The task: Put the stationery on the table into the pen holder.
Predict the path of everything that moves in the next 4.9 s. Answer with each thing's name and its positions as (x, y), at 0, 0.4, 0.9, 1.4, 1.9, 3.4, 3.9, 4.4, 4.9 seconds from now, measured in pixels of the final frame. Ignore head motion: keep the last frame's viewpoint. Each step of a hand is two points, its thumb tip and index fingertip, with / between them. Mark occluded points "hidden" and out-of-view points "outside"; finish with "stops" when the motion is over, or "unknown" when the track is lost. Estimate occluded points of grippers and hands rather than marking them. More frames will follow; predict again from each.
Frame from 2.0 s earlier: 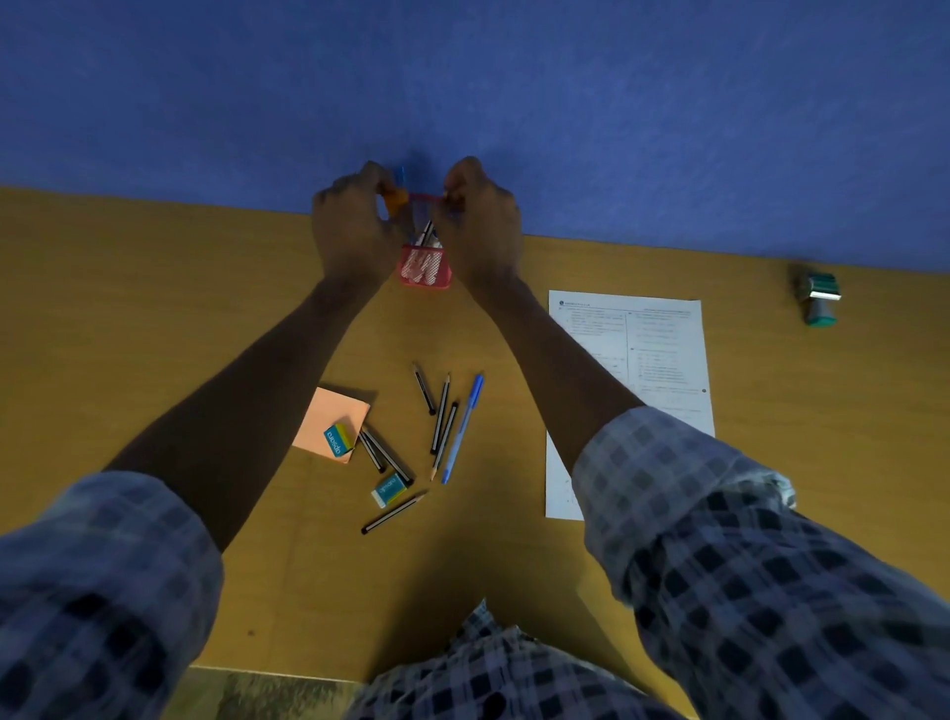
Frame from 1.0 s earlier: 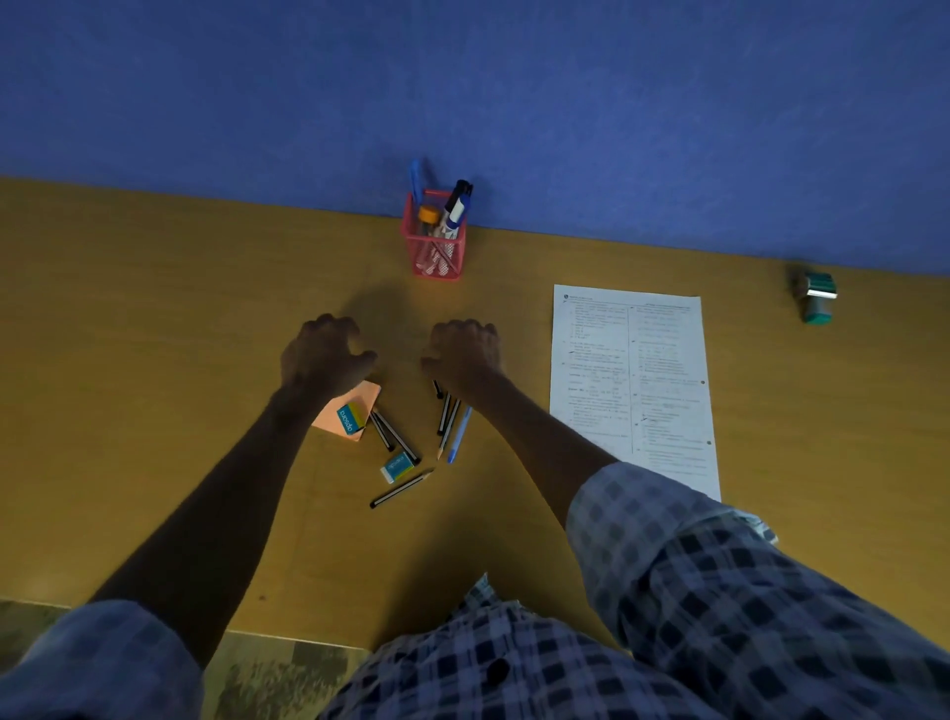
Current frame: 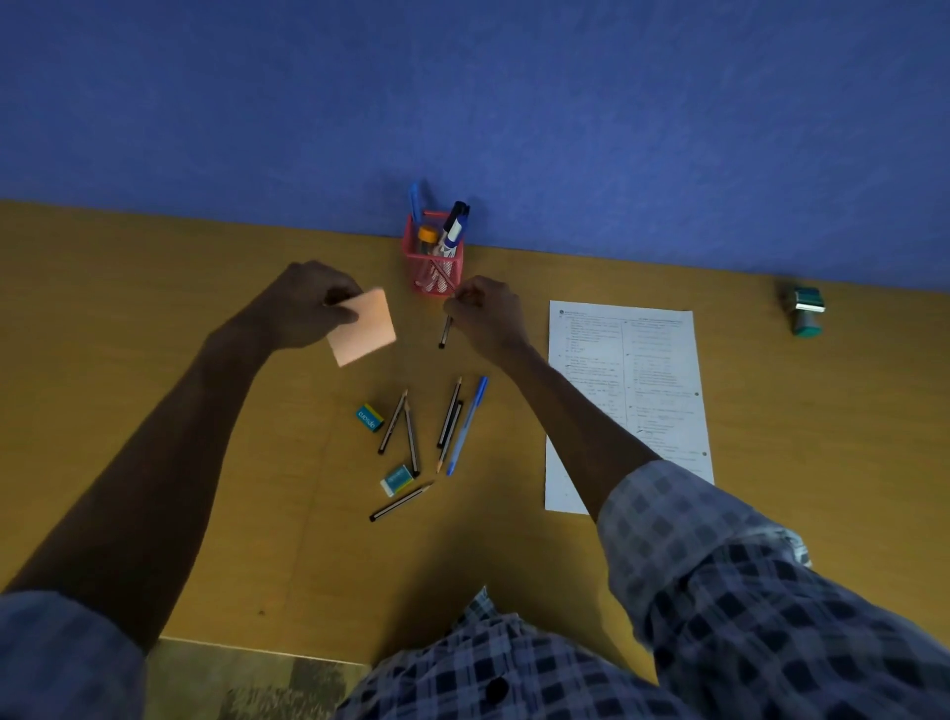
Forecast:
orange sticky note pad: (361, 327) (395, 213) (422, 208) (425, 220) (423, 227) stops
short black striped pencil: (447, 325) (463, 239) hidden hidden hidden hidden hidden hidden hidden
pair of black striped pencils: (402, 430) (402, 430) (402, 430) (402, 430) (402, 430) hidden hidden (407, 212) (420, 208)
pair of black striped pencils: (450, 423) (450, 423) (450, 423) (450, 423) (450, 423) (472, 443) (465, 430) (471, 205) (436, 196)
left hand: (351, 310)/(359, 294) (369, 205)/(389, 186) (412, 207)/(411, 211) (415, 217)/(402, 223) (434, 218)/(415, 207) (419, 399)/(408, 390) (415, 377)/(407, 378) (399, 186)/(402, 182) (415, 186)/(418, 186)
right hand: (448, 301)/(451, 302) (474, 227)/(477, 224) (450, 200)/(449, 198) (446, 196)/(455, 198) (443, 207)/(452, 186) (438, 384)/(448, 379) (447, 371)/(448, 365) (479, 192)/(477, 188) (446, 188)/(448, 188)

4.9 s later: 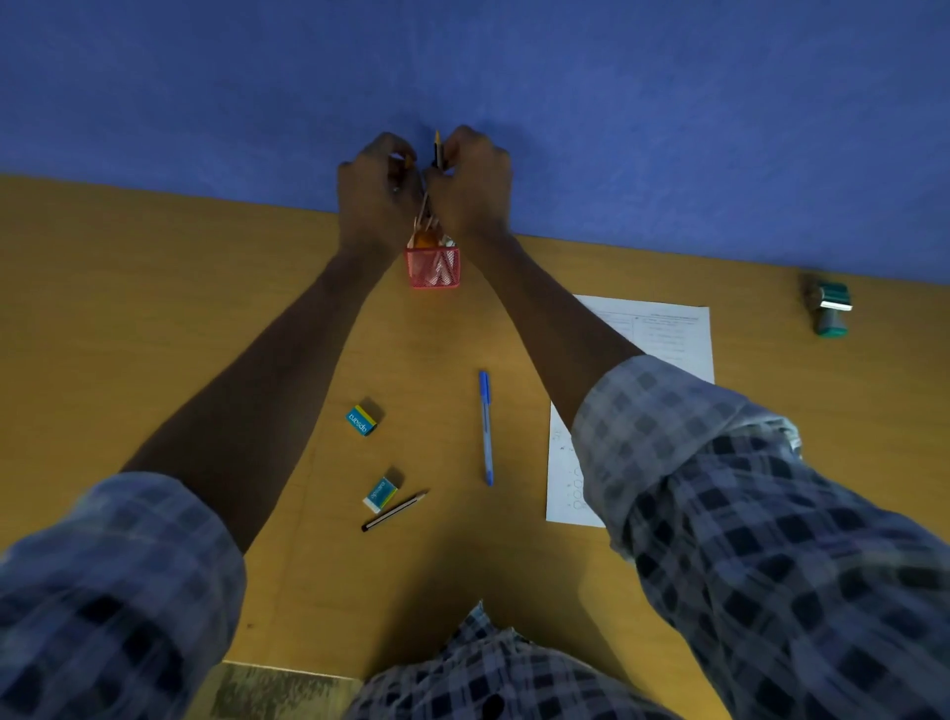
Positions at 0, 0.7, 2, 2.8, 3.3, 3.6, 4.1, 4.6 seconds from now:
blue and yellow eraser: (362, 420) (362, 420) (362, 420) (362, 420) (368, 440) (380, 355) (404, 188) (429, 218)
blue ballpoint pen: (485, 428) (485, 428) (485, 428) (485, 428) (487, 448) (488, 418) (487, 197) hidden
pair of black striped pencils: (414, 200) (428, 219) (431, 231) hidden hidden hidden hidden hidden
pair of black striped pencils: (433, 178) (446, 193) hidden hidden hidden hidden hidden hidden
left hand: (409, 168)/(412, 168) (394, 171)/(405, 170) (423, 210)/(422, 223) (404, 260)/(396, 256) (383, 431)/(348, 396) (383, 413)/(360, 397) (415, 208)/(404, 186) (427, 215)/(422, 205)
right hand: (445, 171)/(447, 170) (434, 186)/(453, 186) (449, 193)/(450, 179) (465, 228)/(471, 244) (479, 393)/(485, 380) (471, 357)/(482, 346) (512, 157)/(516, 136) (463, 196)/(466, 192)

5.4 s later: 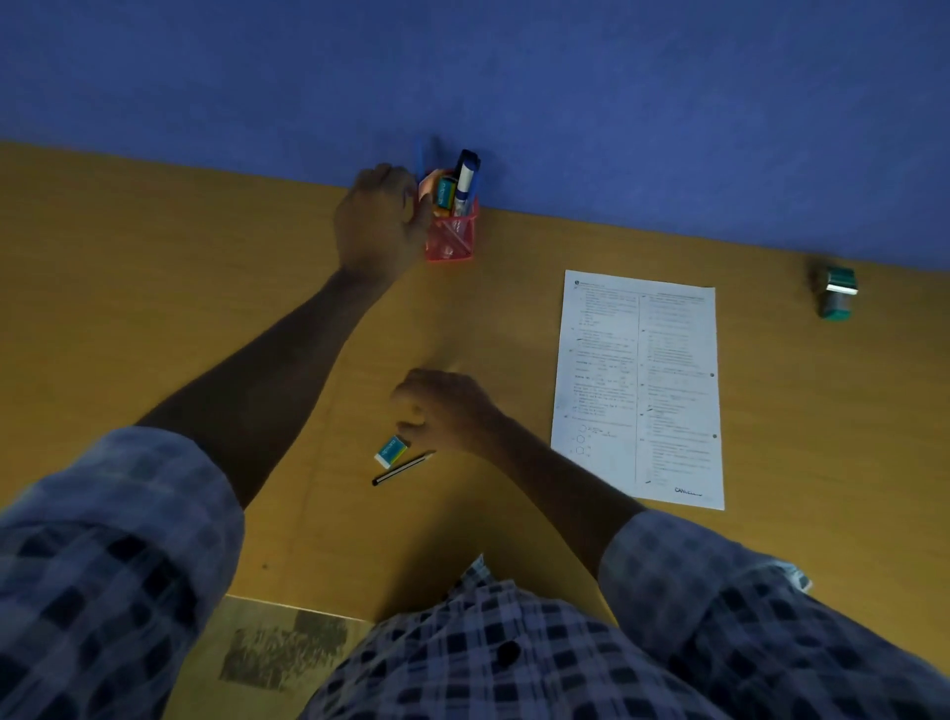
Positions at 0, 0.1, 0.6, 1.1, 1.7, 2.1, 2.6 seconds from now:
blue and yellow eraser: (392, 450) (389, 451) (406, 425) (434, 321) (463, 191) hidden hidden
short black striped pencil: (402, 468) (402, 468) (417, 462) (409, 412) (422, 159) (428, 170) hidden
left hand: (426, 195)/(407, 199) (414, 232)/(400, 239) (410, 442)/(396, 434) (416, 415)/(418, 396) (419, 151)/(422, 133) (429, 154)/(429, 143) (432, 181)/(423, 185)
right hand: (400, 422)/(396, 399) (401, 441)/(393, 422) (415, 428)/(417, 409) (444, 321)/(443, 306) (465, 178)/(473, 170) (444, 186)/(460, 185) (454, 197)/(470, 193)

